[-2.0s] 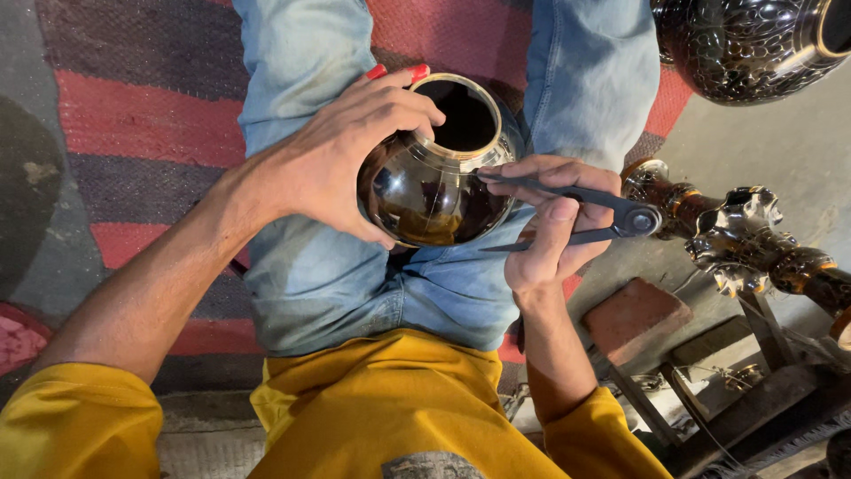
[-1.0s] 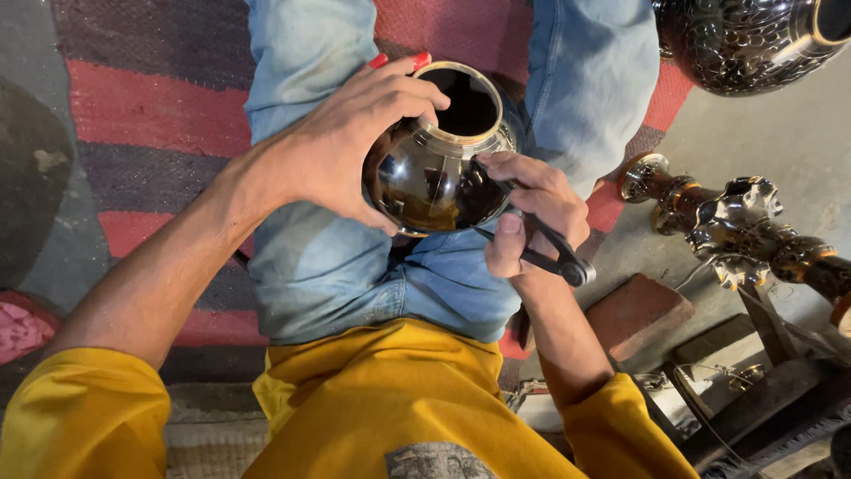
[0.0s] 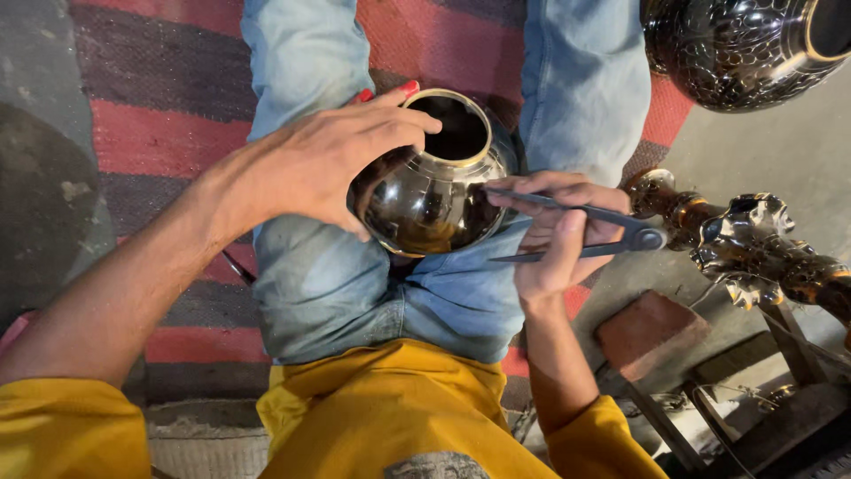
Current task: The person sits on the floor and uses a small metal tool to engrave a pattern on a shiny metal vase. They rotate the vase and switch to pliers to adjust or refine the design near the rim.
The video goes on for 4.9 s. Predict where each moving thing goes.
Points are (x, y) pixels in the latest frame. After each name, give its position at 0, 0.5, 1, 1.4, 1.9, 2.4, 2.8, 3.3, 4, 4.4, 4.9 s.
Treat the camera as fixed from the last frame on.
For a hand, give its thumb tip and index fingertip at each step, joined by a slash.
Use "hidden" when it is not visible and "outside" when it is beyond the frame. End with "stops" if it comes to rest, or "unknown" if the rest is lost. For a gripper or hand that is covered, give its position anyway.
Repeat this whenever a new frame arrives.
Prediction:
shiny black metal vase with brass rim: (431, 180) (423, 176) (424, 178) (425, 179) (440, 178) (436, 182) (425, 180) (426, 181) (426, 184) (450, 180) (433, 178)
dark metal divider compass: (594, 229) (552, 223) (534, 246) (510, 263) (554, 250) (603, 223) (559, 226) (549, 238) (522, 265) (596, 238) (594, 228)
left hand: (360, 237)/(426, 140) (361, 235)/(411, 147) (361, 235)/(408, 153) (360, 239)/(407, 154) (453, 260)/(434, 153) (376, 247)/(430, 145) (360, 244)/(428, 154) (359, 242)/(415, 153) (366, 246)/(415, 152) (441, 267)/(436, 157) (375, 238)/(448, 125)
right hand: (577, 206)/(575, 191) (532, 206)/(528, 185) (507, 228)/(521, 206) (479, 238)/(505, 222) (537, 244)/(547, 212) (585, 205)/(582, 187) (538, 209)/(536, 185) (519, 219)/(526, 199) (488, 232)/(508, 223) (590, 218)/(595, 200) (566, 209)/(576, 191)

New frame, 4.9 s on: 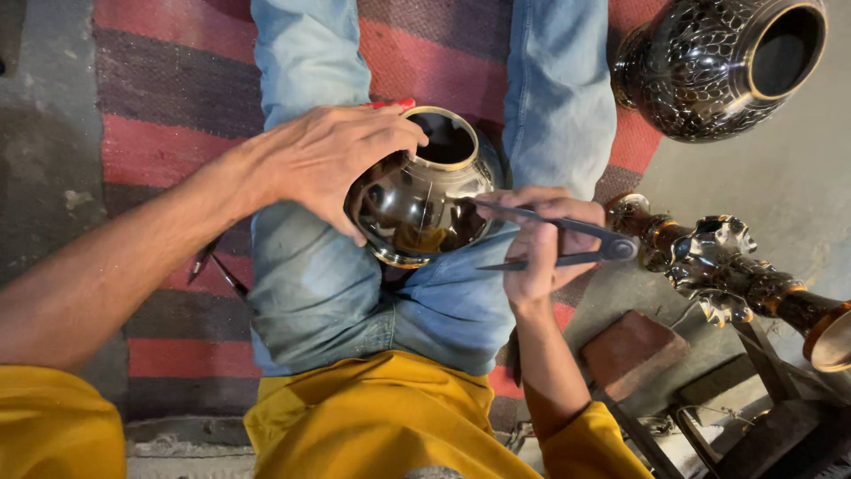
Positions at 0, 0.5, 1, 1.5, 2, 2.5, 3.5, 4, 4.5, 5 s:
shiny black metal vase with brass rim: (424, 190) (414, 192) (417, 192) (416, 196) (431, 198) (446, 187) (423, 188) (423, 188) (424, 189) (426, 196)
dark metal divider compass: (569, 238) (539, 217) (537, 219) (513, 250) (593, 257) (598, 256) (545, 209) (538, 221) (514, 245) (510, 244)
left hand: (370, 246)/(439, 143) (361, 243)/(419, 152) (362, 242)/(415, 152) (369, 245)/(427, 152) (390, 264)/(425, 151) (430, 263)/(437, 155) (363, 237)/(427, 145) (362, 237)/(425, 143) (361, 239)/(427, 145) (359, 241)/(418, 152)
right hand: (544, 221)/(553, 205) (515, 195)/(518, 181) (511, 199)/(514, 186) (489, 224)/(499, 212) (569, 237)/(573, 217) (578, 239)/(591, 253) (539, 197)/(530, 177) (522, 204)/(519, 186) (491, 223)/(503, 207) (493, 223)/(500, 207)

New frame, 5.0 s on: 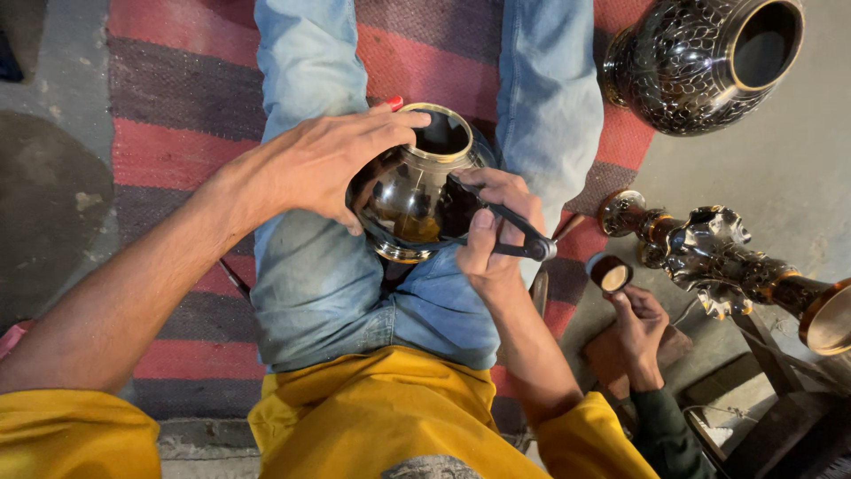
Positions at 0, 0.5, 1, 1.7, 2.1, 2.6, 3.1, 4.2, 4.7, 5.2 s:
shiny black metal vase with brass rim: (422, 185) (450, 179) (433, 185) (440, 194) (445, 189) (435, 180) (428, 180) (414, 176) stops
dark metal divider compass: (503, 229) (589, 278) (591, 338) hidden hidden hidden hidden hidden hidden hidden
wooden-handled engraving tool: (564, 232) (564, 232) (564, 232) (564, 232) (564, 232) (560, 238) (620, 251) (495, 180) stops
left hand: (358, 230)/(413, 142) (453, 256)/(445, 147) (383, 233)/(422, 138) (398, 261)/(430, 169) (430, 281)/(429, 165) (403, 251)/(422, 146) (402, 255)/(415, 150) (400, 256)/(408, 141) stops
right hand: (486, 208)/(492, 193) (558, 259)/(565, 250) (588, 303)/(590, 294) (606, 256)/(605, 247) (552, 247)/(559, 241) (562, 221)/(563, 219) (590, 242)/(595, 233) (457, 182)/(463, 171) (441, 179)/(453, 173) (443, 176)/(452, 174)

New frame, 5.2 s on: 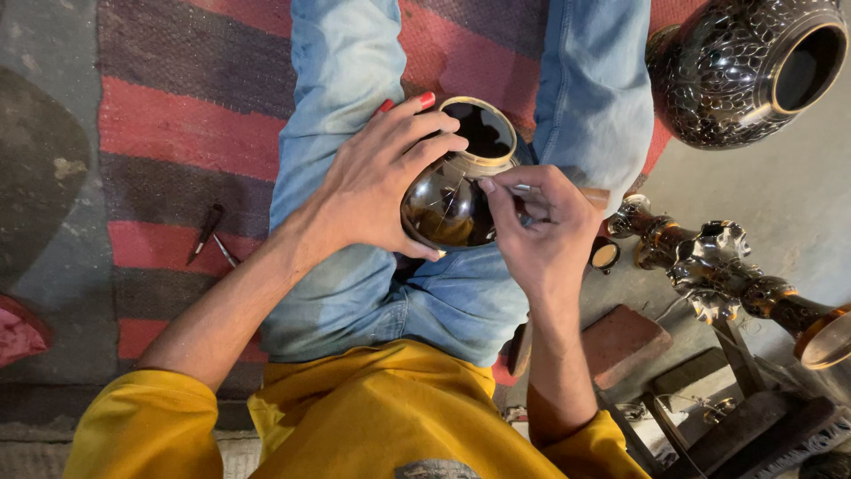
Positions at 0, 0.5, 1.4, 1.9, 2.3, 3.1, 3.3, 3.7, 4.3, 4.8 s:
shiny black metal vase with brass rim: (460, 176) (462, 178) (465, 179) (466, 180) (467, 182) (474, 182) stops
wooden-handled engraving tool: (543, 192) (539, 190) (540, 190) (545, 195) (548, 199) (555, 216) (554, 217) (555, 224) (590, 200) (581, 204)
left hand: (430, 254)/(462, 142) (432, 251)/(461, 143) (436, 250)/(461, 144) (436, 253)/(463, 143) (436, 252)/(464, 143) (441, 252)/(470, 143) (443, 252)/(471, 144) (441, 254)/(471, 147) (440, 252)/(472, 155) (444, 256)/(473, 155)
right hand: (491, 181)/(502, 181) (490, 189)/(500, 185) (490, 203)/(497, 196) (496, 213)/(498, 204) (498, 224)/(503, 217) (512, 238)/(511, 232) (507, 232)/(508, 226) (516, 245)/(511, 240) (545, 207)/(553, 197) (533, 189)/(543, 190)

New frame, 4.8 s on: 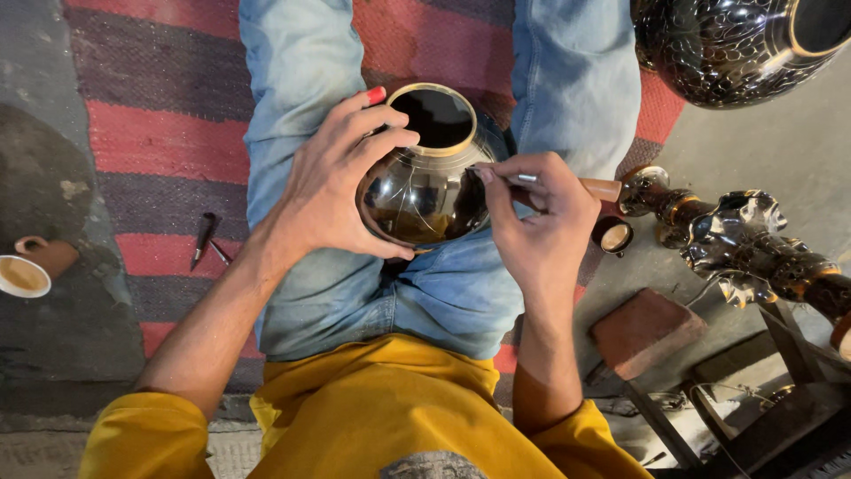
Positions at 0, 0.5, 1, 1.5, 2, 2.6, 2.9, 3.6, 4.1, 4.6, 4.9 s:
wooden-handled engraving tool: (548, 181) (547, 174) (551, 199) (550, 227) (541, 243) (532, 263) (521, 276) (502, 295) (551, 262) (535, 212) (519, 192)
left hand: (407, 248)/(413, 138) (407, 247)/(413, 141) (409, 248)/(413, 137) (409, 248)/(413, 139) (407, 248)/(413, 142) (407, 249)/(413, 143) (408, 253)/(412, 145) (405, 252)/(411, 148) (451, 252)/(443, 149) (390, 244)/(416, 143) (415, 252)/(425, 144)
right hand: (489, 168)/(500, 169) (485, 166)/(500, 170) (492, 189)/(503, 190) (491, 204)/(502, 206) (485, 215)/(494, 220) (479, 227)/(488, 235) (469, 243)/(478, 249) (455, 253)/(466, 259) (518, 237)/(529, 240) (503, 209)/(518, 205) (469, 187)/(483, 181)

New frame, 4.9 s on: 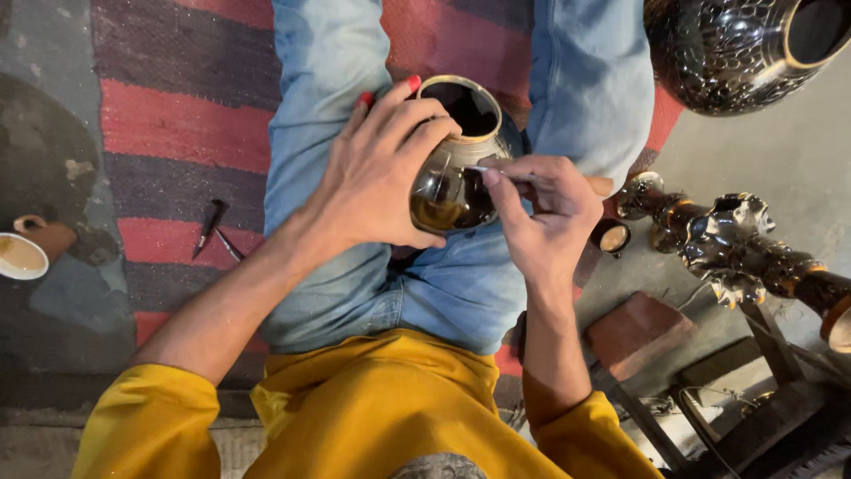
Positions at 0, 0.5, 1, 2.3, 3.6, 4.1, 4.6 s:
wooden-handled engraving tool: (543, 177) (519, 163) (516, 163) (522, 176) (537, 205) (577, 180) (575, 169)
right hand: (494, 171)/(508, 166) (464, 157)/(475, 155) (461, 158)/(470, 154) (469, 191)/(469, 183) (493, 223)/(490, 218) (528, 180)/(534, 174) (517, 155)/(528, 157)

